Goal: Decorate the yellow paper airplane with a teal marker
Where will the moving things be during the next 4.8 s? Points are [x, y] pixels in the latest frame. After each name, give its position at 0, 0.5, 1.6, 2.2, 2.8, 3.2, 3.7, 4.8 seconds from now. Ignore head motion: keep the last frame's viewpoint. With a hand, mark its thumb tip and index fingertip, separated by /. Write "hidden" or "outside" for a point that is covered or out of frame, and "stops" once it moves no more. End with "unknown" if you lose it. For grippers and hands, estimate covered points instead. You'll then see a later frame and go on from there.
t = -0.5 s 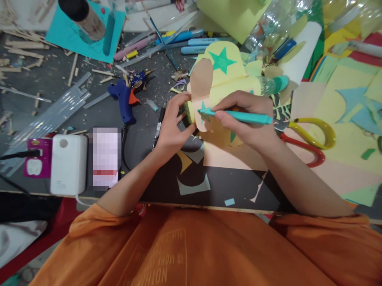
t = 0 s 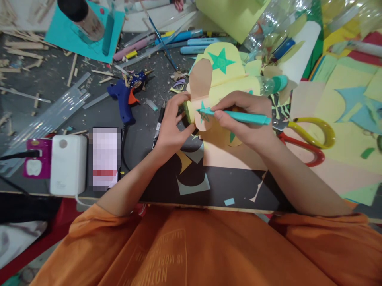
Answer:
teal marker: [235, 116] [238, 116] [238, 115] [236, 115] [246, 109] [247, 109] [250, 108] [250, 107]
right hand: [209, 114]/[211, 123] [213, 112]/[214, 122] [212, 113]/[215, 123] [213, 112]/[214, 121] [221, 105]/[223, 115] [221, 106]/[226, 116] [221, 105]/[227, 116] [224, 103]/[229, 114]

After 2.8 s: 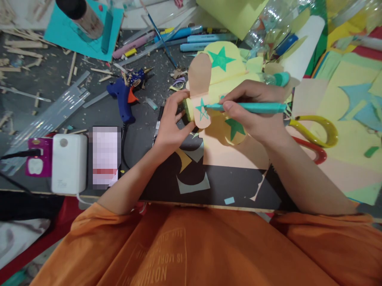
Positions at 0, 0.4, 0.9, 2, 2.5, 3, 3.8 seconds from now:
right hand: [221, 103]/[222, 114] [220, 104]/[226, 114] [221, 103]/[227, 114] [223, 101]/[229, 113] [218, 106]/[220, 115] [215, 110]/[220, 121] [219, 107]/[224, 114]

